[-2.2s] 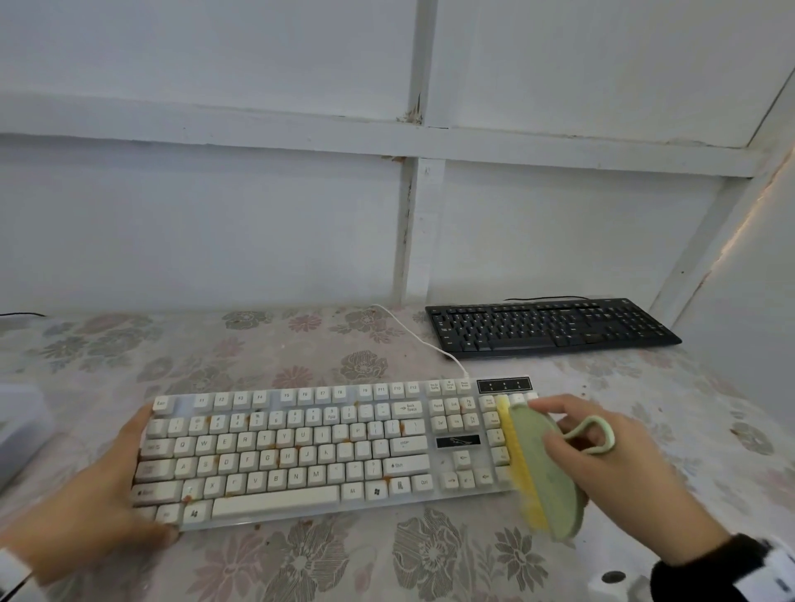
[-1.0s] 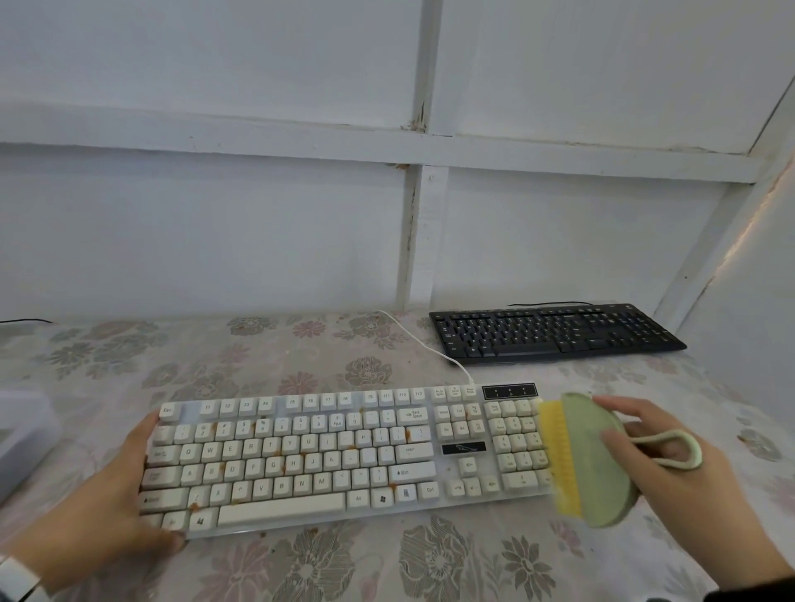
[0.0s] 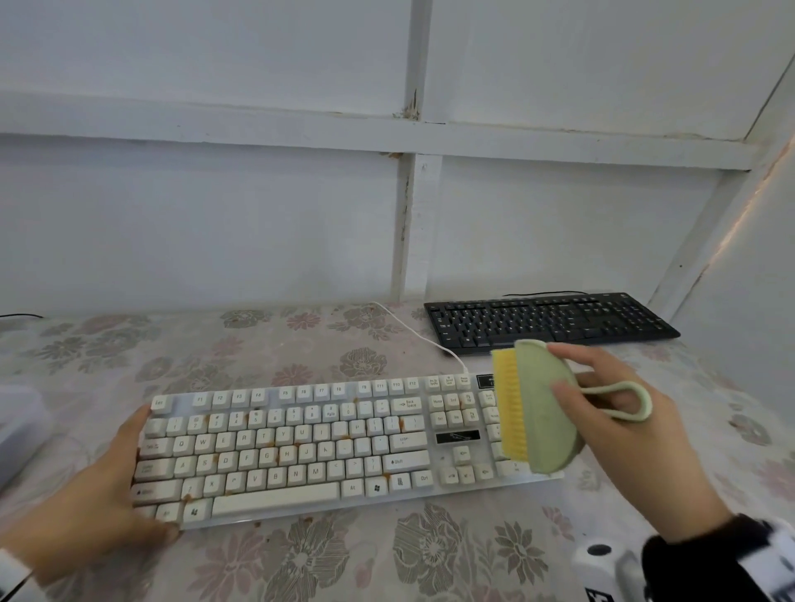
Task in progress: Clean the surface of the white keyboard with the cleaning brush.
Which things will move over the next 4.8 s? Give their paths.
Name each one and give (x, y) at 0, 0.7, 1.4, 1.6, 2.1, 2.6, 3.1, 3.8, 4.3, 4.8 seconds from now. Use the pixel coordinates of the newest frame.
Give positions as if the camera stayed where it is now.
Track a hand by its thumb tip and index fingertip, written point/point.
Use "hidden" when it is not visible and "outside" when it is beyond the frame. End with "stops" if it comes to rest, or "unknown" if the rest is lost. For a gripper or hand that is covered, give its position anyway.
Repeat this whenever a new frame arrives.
green cleaning brush with yellow bristles: (539, 407) (537, 442) (530, 485) (518, 406) (495, 457) (489, 415) (500, 418) (484, 489) (469, 437) (452, 404)
right hand: (553, 382)/(538, 356) (540, 397)/(516, 384) (519, 430)/(494, 421) (526, 365)/(505, 349) (497, 422)/(475, 411) (493, 382)/(474, 365) (508, 381)/(489, 363) (483, 436)/(459, 423) (475, 411)/(456, 393) (464, 370)/(441, 350)

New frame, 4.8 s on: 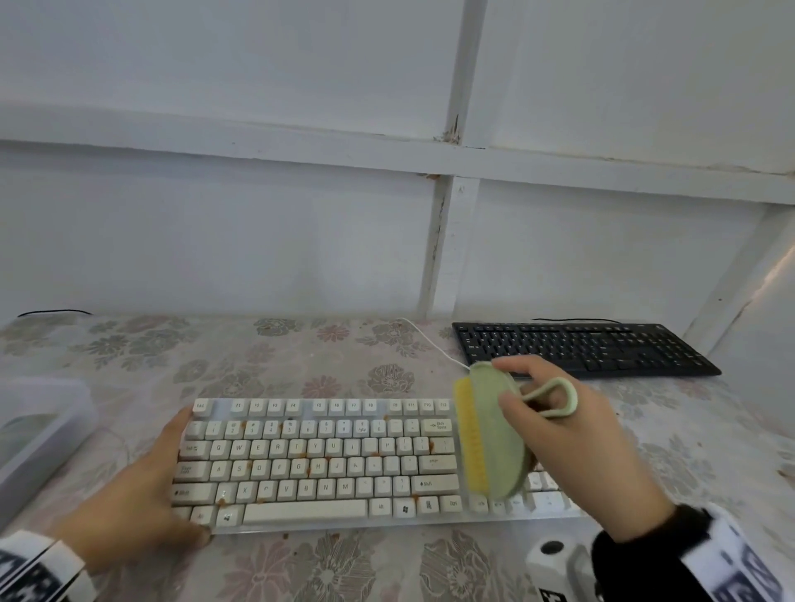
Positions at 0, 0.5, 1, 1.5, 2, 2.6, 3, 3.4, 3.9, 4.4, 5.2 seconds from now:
green cleaning brush with yellow bristles: (491, 431) (493, 492) (480, 450) (499, 460) (462, 478) (470, 470) (473, 473) (449, 464) (457, 416) (464, 490) (448, 473)
right hand: (503, 396)/(482, 375) (494, 452)/(471, 436) (486, 410)/(467, 400) (508, 418)/(490, 405) (468, 437)/(452, 429) (484, 435)/(467, 424) (487, 422)/(471, 404) (460, 433)/(444, 419) (471, 388)/(459, 366) (478, 434)/(458, 415) (466, 427)/(450, 406)

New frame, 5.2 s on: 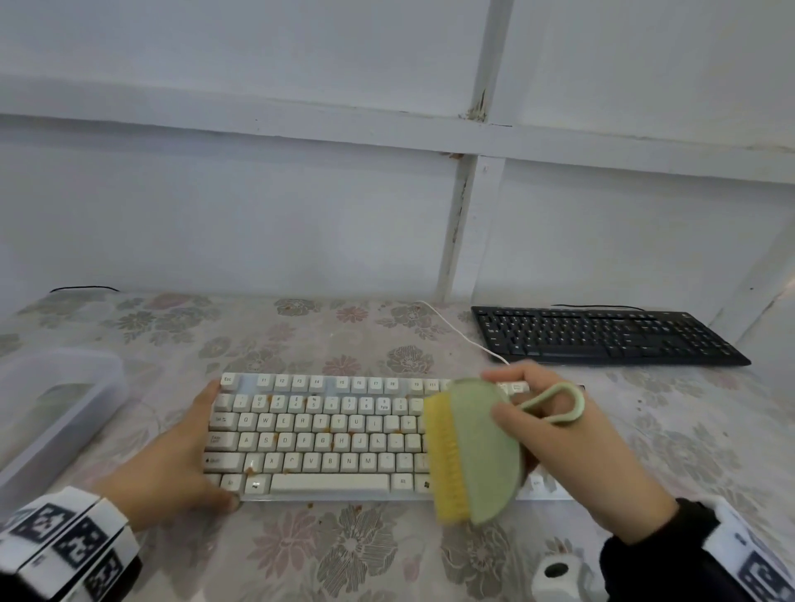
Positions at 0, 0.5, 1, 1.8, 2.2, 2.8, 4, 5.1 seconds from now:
green cleaning brush with yellow bristles: (473, 451) (464, 494) (451, 391) (447, 419) (457, 493) (434, 441) (426, 394) (412, 443)
right hand: (492, 406)/(476, 385) (476, 452)/(457, 434) (473, 362)/(464, 341) (466, 383)/(453, 368) (466, 431)/(446, 414) (446, 401)/(430, 384) (447, 363)/(438, 341) (430, 408)/(415, 390)

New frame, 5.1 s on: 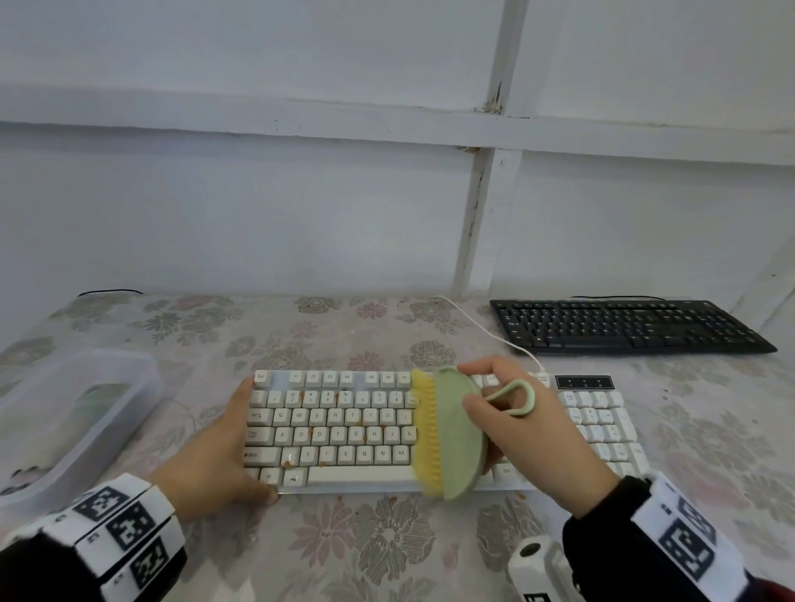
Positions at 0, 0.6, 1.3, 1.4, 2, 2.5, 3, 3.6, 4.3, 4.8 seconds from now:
green cleaning brush with yellow bristles: (448, 433) (438, 389) (439, 408) (431, 389) (425, 400) (412, 465) (409, 418) (417, 389) (401, 426) (379, 471)
right hand: (465, 399)/(450, 382) (456, 357)/(444, 336) (461, 371)/(448, 348) (450, 361)/(439, 338) (447, 366)/(433, 340) (429, 416)/(409, 402) (427, 383)/(413, 365) (437, 356)/(427, 331) (420, 385)/(407, 363) (396, 435)/(380, 418)

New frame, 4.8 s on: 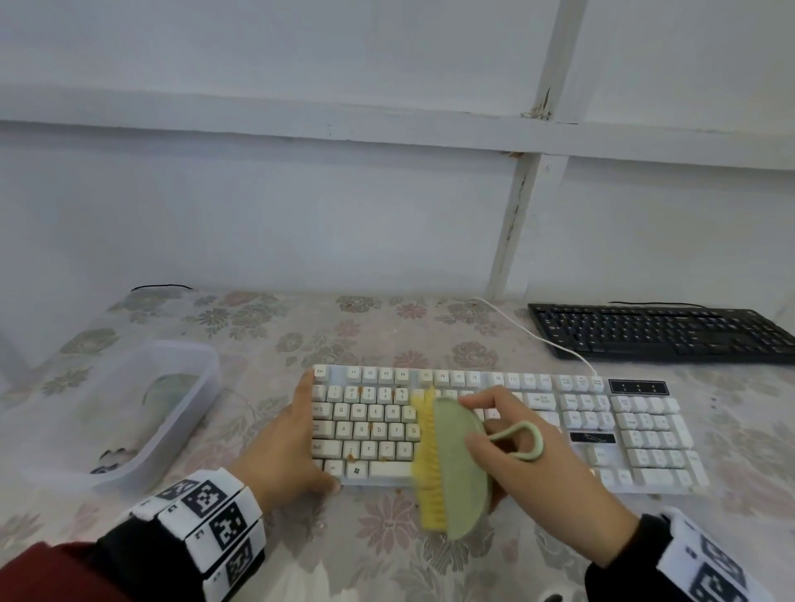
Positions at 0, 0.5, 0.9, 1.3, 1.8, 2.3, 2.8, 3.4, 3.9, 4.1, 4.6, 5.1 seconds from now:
green cleaning brush with yellow bristles: (452, 465) (441, 401) (442, 472) (439, 397) (449, 464) (422, 426) (427, 386) (417, 372) (400, 451) (409, 398) (401, 471) (387, 401)
right hand: (466, 432)/(452, 415) (455, 373)/(443, 348) (452, 430)/(435, 413) (452, 367)/(440, 345) (463, 413)/(444, 393) (438, 400)/(423, 382) (443, 362)/(434, 338) (436, 347)/(426, 320) (415, 409)/(393, 386) (431, 365)/(413, 337) (412, 428)/(389, 408) (403, 371)/(386, 345)

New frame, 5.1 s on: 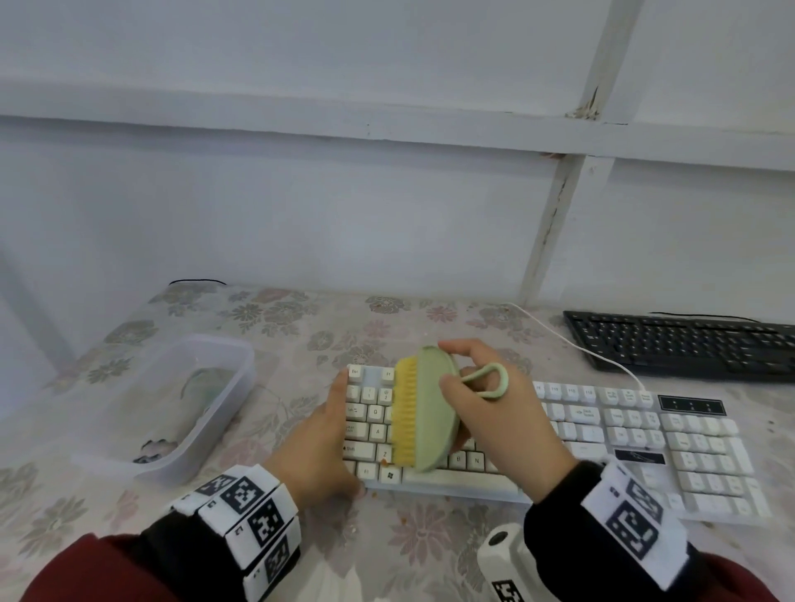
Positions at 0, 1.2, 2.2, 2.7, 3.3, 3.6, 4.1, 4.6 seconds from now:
green cleaning brush with yellow bristles: (426, 408) (438, 379) (400, 404) (413, 388) (423, 454) (428, 433) (393, 410) (400, 412)
right hand: (443, 378)/(426, 350) (455, 350)/(445, 322) (412, 367)/(399, 348) (429, 358)/(416, 327) (427, 403)/(404, 384) (433, 388)/(414, 360) (397, 383)/(385, 355) (418, 384)/(397, 348)

